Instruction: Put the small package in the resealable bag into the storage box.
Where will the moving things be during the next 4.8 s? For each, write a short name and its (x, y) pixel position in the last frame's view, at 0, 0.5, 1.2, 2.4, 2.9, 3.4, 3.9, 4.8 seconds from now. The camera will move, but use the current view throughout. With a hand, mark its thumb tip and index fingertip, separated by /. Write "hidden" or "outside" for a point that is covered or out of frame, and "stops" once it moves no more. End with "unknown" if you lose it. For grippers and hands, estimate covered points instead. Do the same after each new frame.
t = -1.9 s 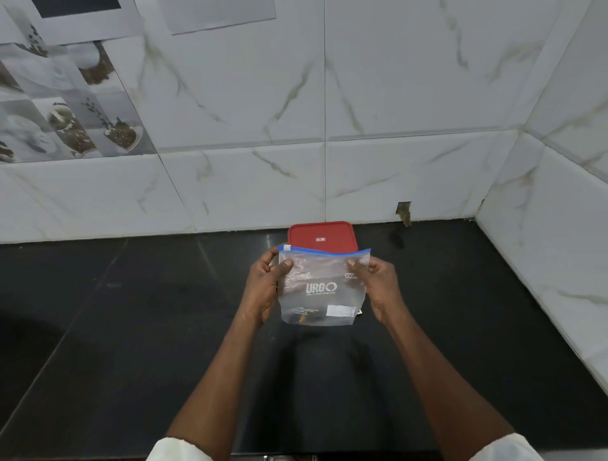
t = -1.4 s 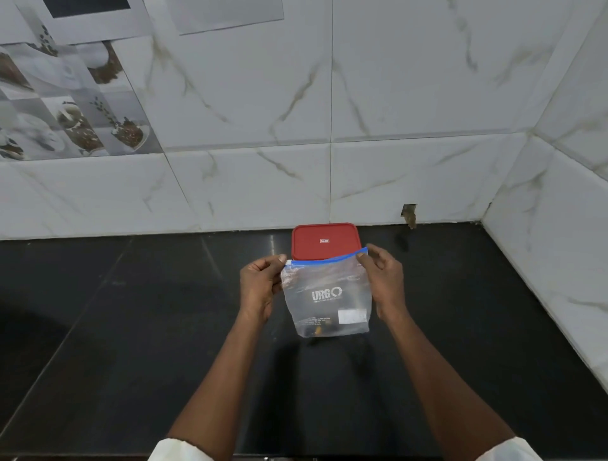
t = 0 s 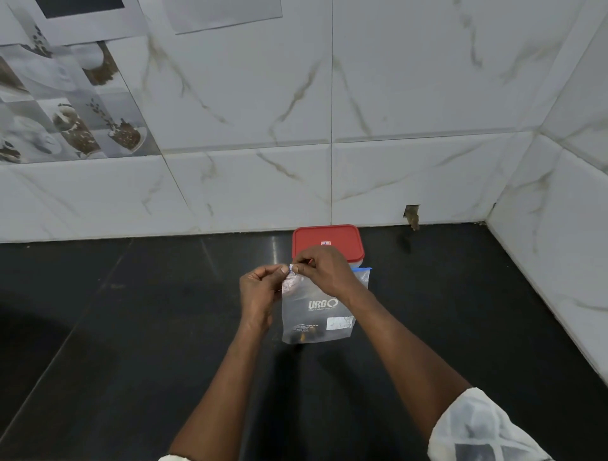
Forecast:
clear zip bag with blue seal: (321, 306) (318, 304) (318, 298) (250, 264) (262, 255) (259, 248) (268, 256) (268, 256)
left hand: (287, 271)/(289, 270) (279, 270)/(280, 269) (289, 280)/(290, 275) (234, 263)/(234, 252) (250, 251)/(243, 246) (282, 277)/(281, 264) (283, 272)/(281, 259) (292, 244)/(293, 254)
right hand: (294, 268)/(295, 270) (345, 265)/(346, 267) (349, 273)/(351, 262) (285, 293)/(288, 289) (290, 291)/(292, 282) (288, 291)/(290, 277) (308, 291)/(306, 284) (359, 238)/(360, 250)

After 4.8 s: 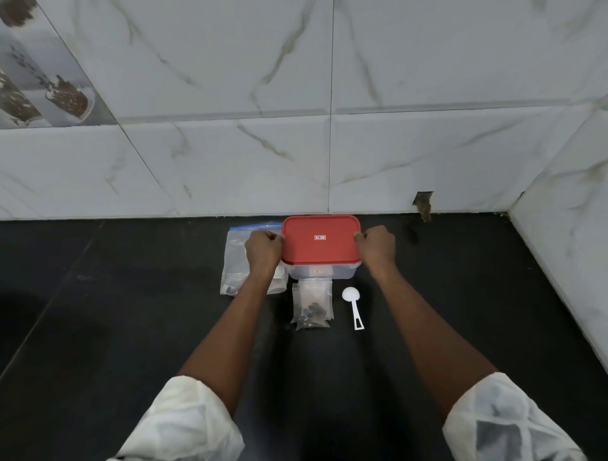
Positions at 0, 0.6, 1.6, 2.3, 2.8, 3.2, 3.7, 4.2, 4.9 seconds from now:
red plastic lid: (321, 239) (321, 238) (288, 238) (239, 330) (241, 323) stops
small clear packet with dark contents: (313, 302) (313, 302) (313, 302) (313, 302) (313, 302) (313, 302) (316, 287) (305, 242) (340, 256)
left hand: (279, 239)/(281, 251) (280, 247)/(281, 248) (229, 222)/(249, 243) (206, 333)/(208, 329) (202, 326)/(197, 325) (280, 305)/(284, 306) (309, 299)/(309, 300) (300, 252)/(297, 251) (330, 260)/(322, 253)
right hand: (359, 233)/(360, 248) (367, 241)/(359, 242) (343, 237)/(341, 233) (301, 320)/(294, 318) (322, 300)/(325, 301) (330, 303)/(332, 301) (326, 295)/(323, 296) (357, 250)/(359, 246) (358, 256)/(355, 249)

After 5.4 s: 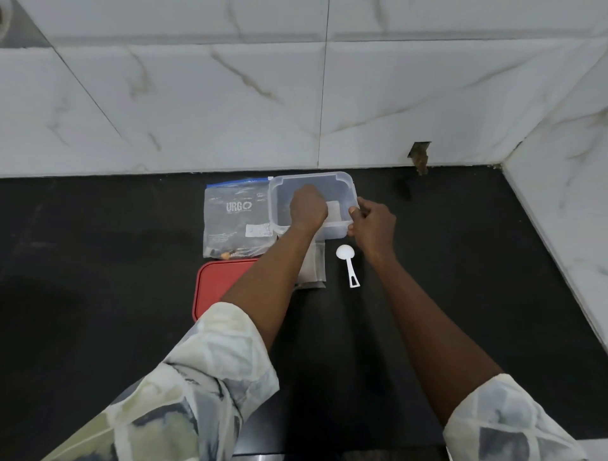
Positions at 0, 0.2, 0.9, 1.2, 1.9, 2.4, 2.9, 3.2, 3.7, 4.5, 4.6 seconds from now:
small clear packet with dark contents: (311, 264) (311, 264) (311, 264) (310, 265) (315, 194) (333, 211) stops
small clear packet with tan nuts: hidden hidden hidden hidden (315, 266) (315, 266) (315, 266) (315, 266) (315, 266) (312, 194) (306, 205)
left hand: (312, 206)/(311, 201) (316, 206)/(315, 202) (303, 274)/(286, 257) (309, 272)/(290, 265) (308, 207)/(304, 203) (326, 216)/(318, 213) (325, 215)/(316, 211) (284, 185)/(281, 177) (272, 215)/(267, 211) stops
right hand: (357, 209)/(354, 201) (357, 208)/(353, 200) (364, 209)/(360, 200) (362, 209)/(363, 200) (364, 210)/(361, 200) (363, 209)/(362, 199) (362, 209)/(361, 200) (360, 205)/(364, 202) (319, 268)/(330, 279) (329, 204)/(325, 200) (323, 209)/(324, 206)

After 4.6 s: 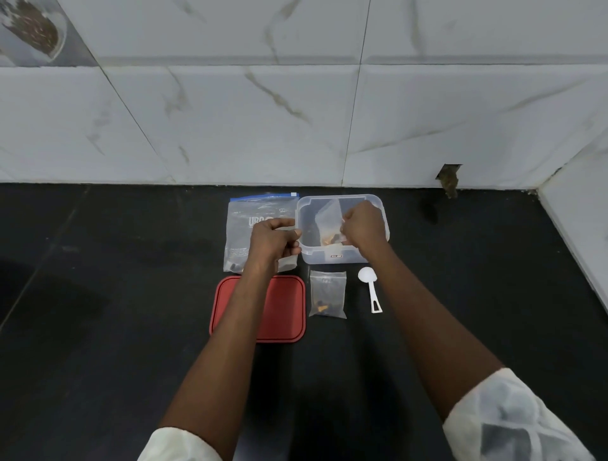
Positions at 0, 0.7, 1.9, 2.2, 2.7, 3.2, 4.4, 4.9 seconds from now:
small clear packet with tan nuts: (330, 224) (318, 231) (321, 237) (321, 237) (321, 237) hidden hidden hidden
small clear packet with tan nuts: (328, 294) (328, 294) (328, 294) (328, 294) (321, 291) (321, 228) (326, 237) (340, 239)
left hand: (297, 237)/(294, 227) (296, 236)/(293, 226) (298, 240)/(296, 229) (298, 240)/(297, 229) (298, 241)/(298, 230) (297, 241)/(297, 230) (294, 237)/(289, 225) (325, 237)/(329, 234)
right hand: (347, 229)/(348, 226) (331, 240)/(336, 229) (346, 273)/(349, 277) (333, 298)/(346, 289) (337, 285)/(338, 281) (337, 235)/(340, 226) (358, 220)/(344, 218) (355, 236)/(349, 234)

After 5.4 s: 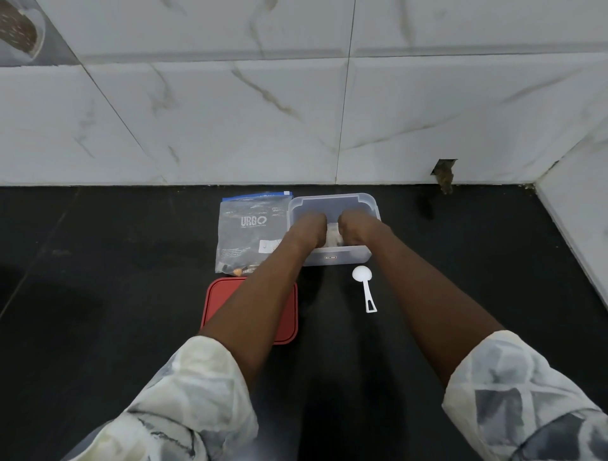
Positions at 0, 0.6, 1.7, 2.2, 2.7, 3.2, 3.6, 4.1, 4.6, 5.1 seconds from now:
red plastic lid: (249, 310) (249, 310) (288, 197) (341, 213) (334, 221) stops
white measuring spoon: (366, 286) (366, 286) (366, 286) (366, 286) (366, 286) (366, 286) (366, 286) (363, 287) (366, 211) (364, 213)
small clear packet with tan nuts: (332, 235) (317, 236) (317, 236) hidden hidden hidden hidden hidden hidden hidden
left hand: (317, 231)/(317, 225) (227, 285)/(234, 282) (213, 164)/(233, 197) (293, 228)/(300, 219) (283, 233)/(291, 224) (289, 229)/(290, 220) (285, 217)/(278, 217) (306, 249)/(305, 240) stops
right hand: (346, 236)/(345, 231) (314, 290)/(312, 298) (368, 162)/(355, 198) (390, 217)/(389, 208) (382, 224)/(379, 218) (378, 225)/(380, 218) (395, 225)/(391, 229) (368, 298)/(366, 302) (374, 215)/(376, 224) (372, 217)/(378, 217)

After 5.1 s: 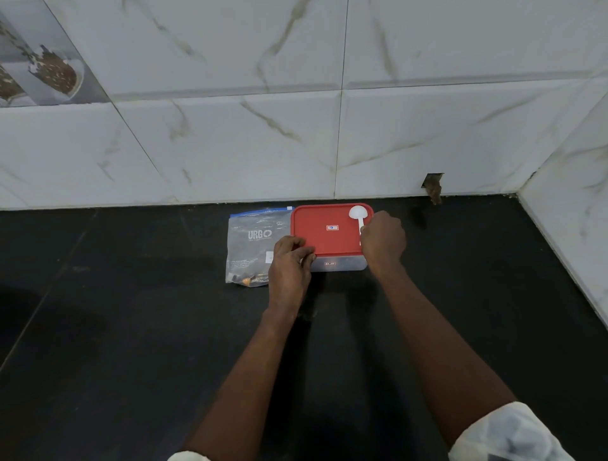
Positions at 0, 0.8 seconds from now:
right hand: (368, 226)/(374, 226) (380, 220)/(378, 225)

